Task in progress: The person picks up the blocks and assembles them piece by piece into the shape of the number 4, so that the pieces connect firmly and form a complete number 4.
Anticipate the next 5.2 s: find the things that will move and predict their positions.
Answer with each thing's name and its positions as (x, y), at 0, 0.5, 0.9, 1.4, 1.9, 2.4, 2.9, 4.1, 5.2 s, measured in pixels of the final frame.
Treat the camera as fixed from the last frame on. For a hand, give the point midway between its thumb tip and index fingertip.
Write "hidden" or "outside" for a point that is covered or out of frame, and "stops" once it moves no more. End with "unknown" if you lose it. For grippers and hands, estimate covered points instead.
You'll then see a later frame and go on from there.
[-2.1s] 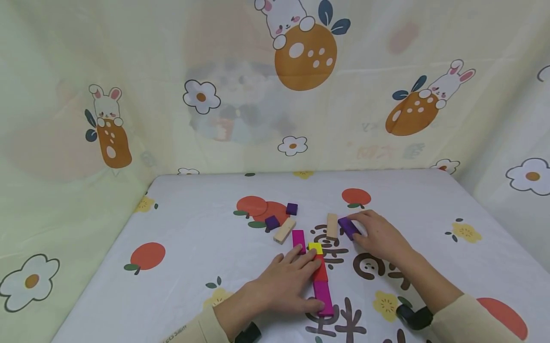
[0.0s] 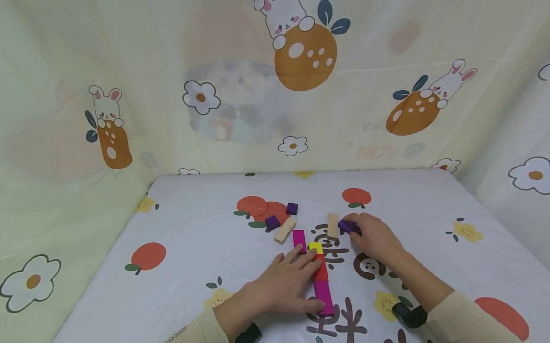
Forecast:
long purple block: (350, 228) (349, 225) (345, 229) (340, 236) (338, 245) (336, 247) stops
right hand: (354, 225) (353, 223) (347, 228) (344, 235) (341, 243) (339, 246) (338, 248) (335, 249) (331, 260)

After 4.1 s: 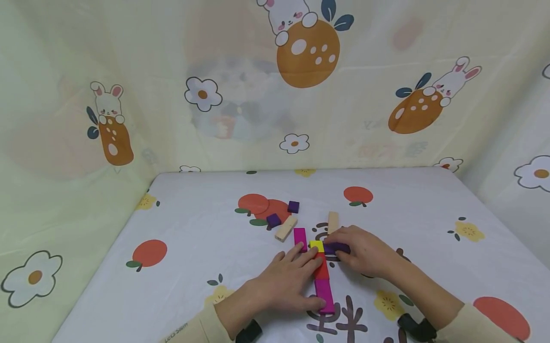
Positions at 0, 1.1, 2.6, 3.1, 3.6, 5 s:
right hand: (337, 247) (333, 259) stops

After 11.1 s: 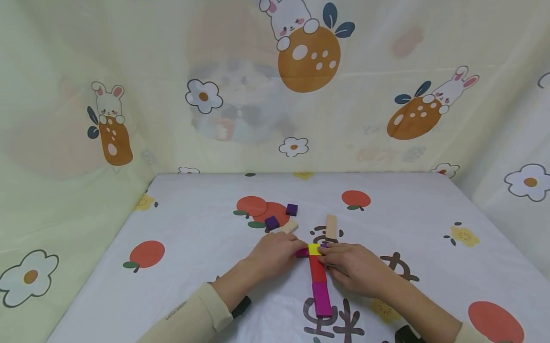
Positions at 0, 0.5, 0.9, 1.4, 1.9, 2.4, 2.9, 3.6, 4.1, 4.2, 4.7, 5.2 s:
left hand: (311, 250) (312, 253) (311, 253) (309, 252) (310, 254) (315, 263) (321, 267) (327, 273) stops

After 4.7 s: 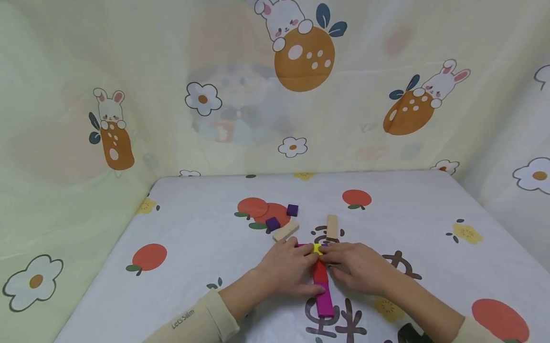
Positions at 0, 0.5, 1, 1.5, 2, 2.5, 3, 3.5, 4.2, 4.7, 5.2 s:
right hand: (331, 263) (333, 253) (332, 244) (331, 237) (334, 230) (334, 224) stops

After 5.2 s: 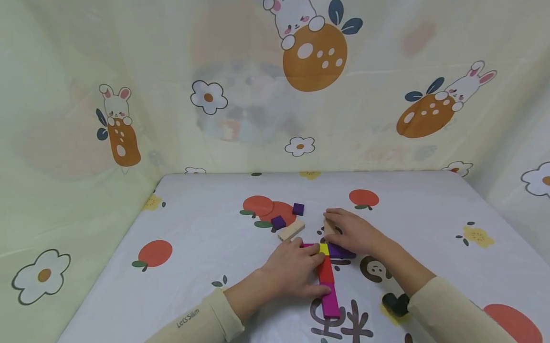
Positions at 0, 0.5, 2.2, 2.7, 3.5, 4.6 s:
long natural wood block: (331, 227) (325, 229) (320, 232) stops
right hand: (331, 224) (326, 225) (320, 233) stops

